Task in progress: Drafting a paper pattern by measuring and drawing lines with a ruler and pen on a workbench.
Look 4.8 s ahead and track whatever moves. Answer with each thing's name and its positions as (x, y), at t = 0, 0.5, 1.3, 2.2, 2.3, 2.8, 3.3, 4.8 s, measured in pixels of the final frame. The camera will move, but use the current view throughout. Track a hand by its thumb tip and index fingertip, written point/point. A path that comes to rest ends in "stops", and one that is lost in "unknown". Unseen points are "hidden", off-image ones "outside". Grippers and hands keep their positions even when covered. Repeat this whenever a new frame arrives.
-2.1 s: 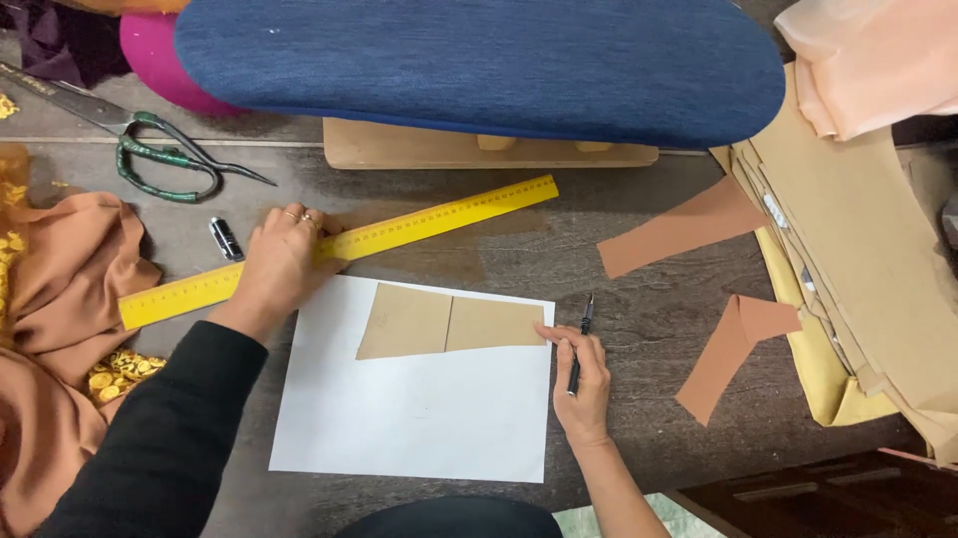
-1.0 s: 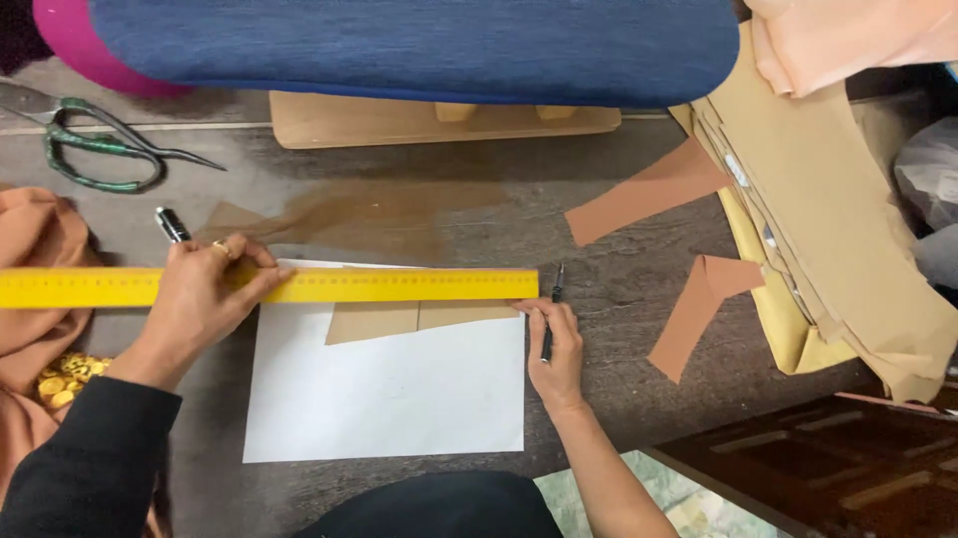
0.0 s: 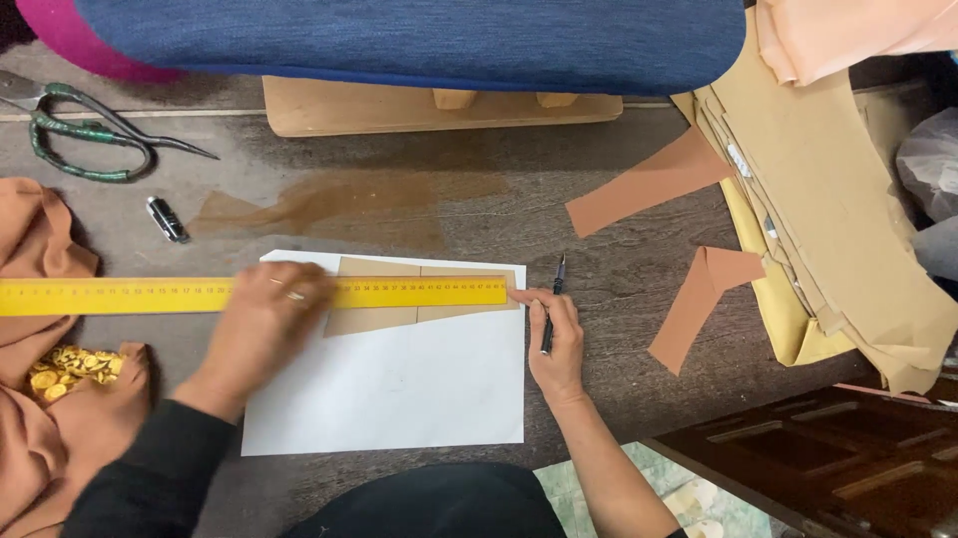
long yellow ruler: (251, 294) (258, 296) (266, 291) (266, 292) (261, 292) (278, 290) (271, 290) (266, 298)
black pen: (552, 305) (555, 310) (537, 307) (539, 309) (540, 309) (582, 301) (565, 267) (381, 242)
tan garment with yellow embroidery: (52, 359) (52, 359) outside outside stops
left hand: (319, 299)/(332, 295) (372, 322)/(388, 307) (130, 354)/(84, 322) (312, 332)/(331, 299) (362, 336)/(382, 313) (401, 334)/(422, 303) (408, 325)/(423, 296) (396, 322)/(411, 304)
right hand: (537, 301)/(520, 298) (543, 303)/(523, 299) (516, 311)/(505, 293) (519, 310)/(507, 293) (521, 302)/(504, 299) (571, 291)/(552, 284) (594, 258)/(544, 252) (361, 245)/(356, 245)

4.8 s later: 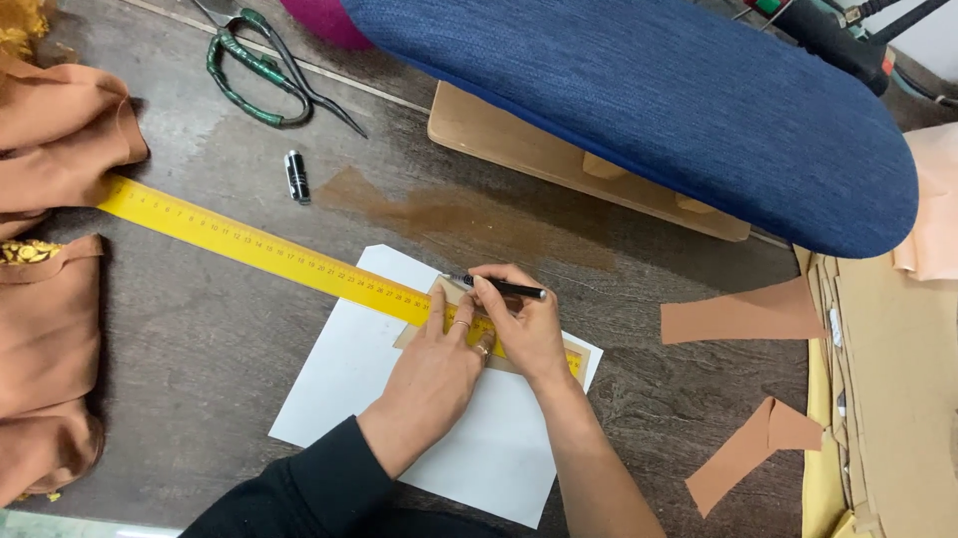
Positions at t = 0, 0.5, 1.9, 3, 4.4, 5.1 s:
black pen: (497, 285) (500, 283) (520, 292) (561, 313) (598, 331) (602, 332)
left hand: (463, 359)/(481, 345) (467, 363)/(490, 337) (463, 367)/(489, 339) (461, 377)/(495, 342) (513, 383)/(535, 344) (545, 405)/(565, 368)
right hand: (479, 282)/(469, 277) (479, 279)/(470, 271) (499, 287)/(492, 282) (533, 313)/(529, 303) (571, 327)/(564, 324) (579, 327)/(570, 326)

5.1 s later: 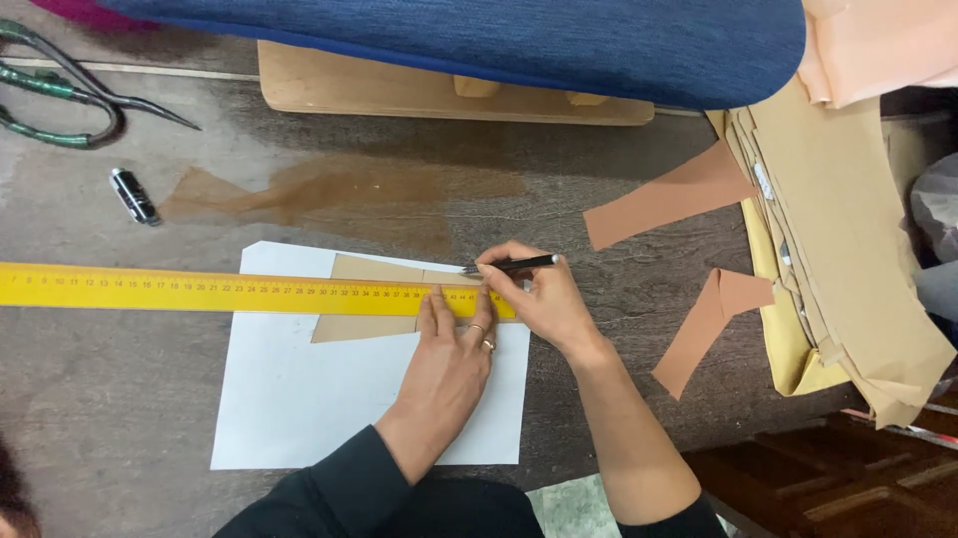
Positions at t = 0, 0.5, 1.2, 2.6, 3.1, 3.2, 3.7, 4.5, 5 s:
long yellow ruler: (247, 293) (256, 292) (259, 294) (281, 295) stops
black pen: (510, 265) (556, 270) (571, 275) (578, 308) (576, 308) (578, 308) (581, 308) (581, 316) (582, 336)
left hand: (483, 354)/(494, 311) (468, 356)/(491, 328) (473, 352)/(494, 328) (480, 350)/(504, 329) (484, 347)/(509, 322) stops
right hand: (485, 267)/(479, 269) (528, 273)/(522, 269) (543, 278)/(538, 274) (557, 299)/(550, 286) (556, 300)/(548, 287) (556, 299)/(549, 286) (559, 300)/(551, 287) (559, 306)/(550, 295) (563, 328)/(553, 319)

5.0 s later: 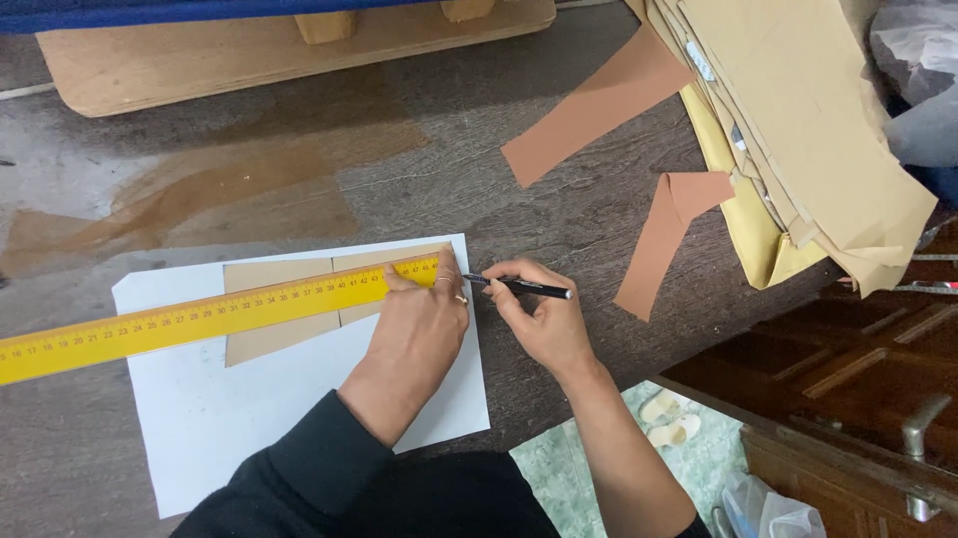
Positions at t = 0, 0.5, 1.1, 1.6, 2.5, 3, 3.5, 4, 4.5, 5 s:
long yellow ruler: (175, 324) (175, 324) (131, 341) (108, 345) (97, 343) (103, 338) (105, 339) (108, 341) (84, 351) (105, 356)
black pen: (519, 285) (521, 289) (496, 268) (438, 302) (194, 243) (162, 255) (168, 246) (174, 229) (363, 302) (391, 318)
left hand: (420, 322)/(444, 285) (420, 323)/(444, 284) (401, 330)/(429, 284) (366, 322)/(366, 301) (277, 368)/(277, 319) (290, 355)/(283, 302) (289, 353)/(281, 304) (290, 359)/(288, 307) (302, 346)/(297, 298) (259, 315)/(266, 318)
right hand: (497, 283)/(485, 276) (500, 284)/(489, 280) (476, 262)/(453, 240) (420, 300)/(402, 289) (167, 274)/(170, 269) (142, 291)/(153, 289) (148, 278)/(156, 279) (147, 251)/(158, 255) (345, 300)/(314, 290) (376, 323)/(355, 312)

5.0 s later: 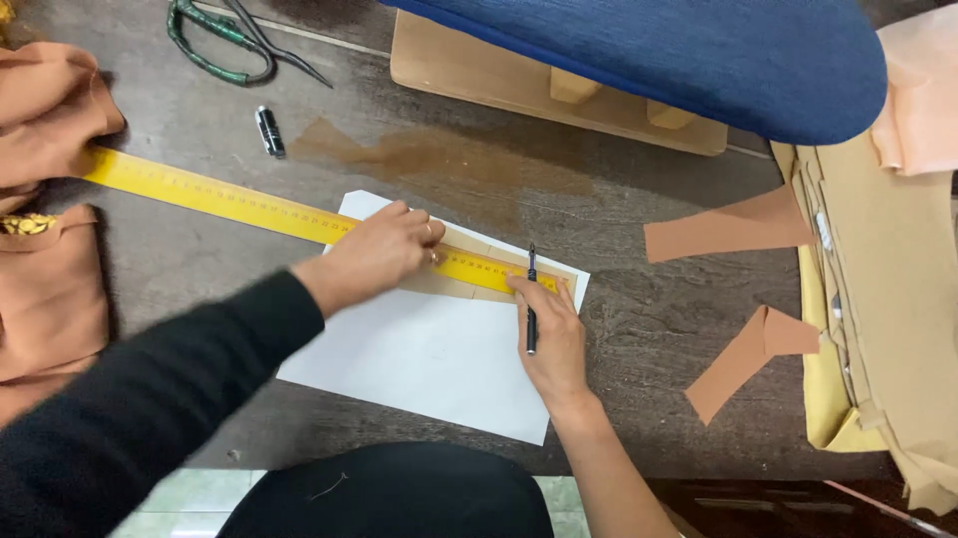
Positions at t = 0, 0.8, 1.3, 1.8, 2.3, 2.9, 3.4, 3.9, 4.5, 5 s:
black pen: (531, 299) (443, 289) (431, 280) (428, 279) (430, 282) (486, 266) (502, 259) (513, 191) (386, 224) (386, 225)
left hand: (426, 254)/(426, 260) (422, 252)/(439, 252) (425, 251)/(443, 252) (427, 249)/(445, 250) (429, 252)/(449, 254) (424, 254)/(438, 253) (428, 254)/(431, 253) (459, 293)/(454, 269) (475, 284)/(463, 254) (471, 282)/(462, 250)
right hand: (519, 297)/(505, 282) (416, 282)/(412, 267) (408, 272)/(407, 264) (406, 273)/(404, 263) (409, 276)/(403, 267) (458, 266)/(457, 256) (486, 253)/(471, 241) (498, 186)/(476, 183) (376, 245)/(371, 249) (379, 243)/(374, 249)

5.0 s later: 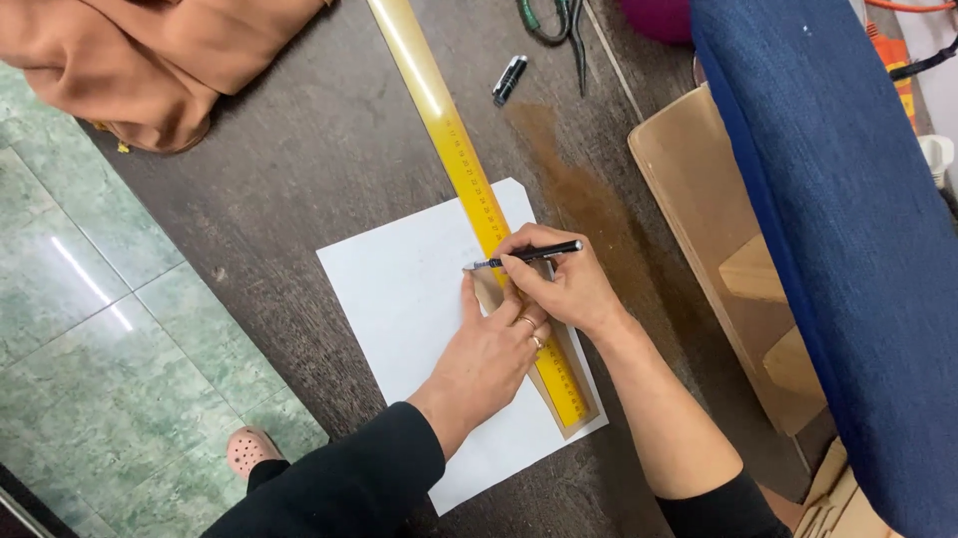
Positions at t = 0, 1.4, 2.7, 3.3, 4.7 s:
black pen: (524, 256) (644, 271) (483, 347) (481, 333) (481, 330)
left hand: (523, 355)/(539, 321) (524, 352)/(538, 325) (470, 289)/(518, 319) (463, 277)/(513, 308) (461, 268)/(508, 301)
right hand: (503, 263)/(495, 263) (627, 254)/(611, 257) (483, 332)/(483, 320) (481, 319)/(478, 306) (482, 315)/(479, 304)

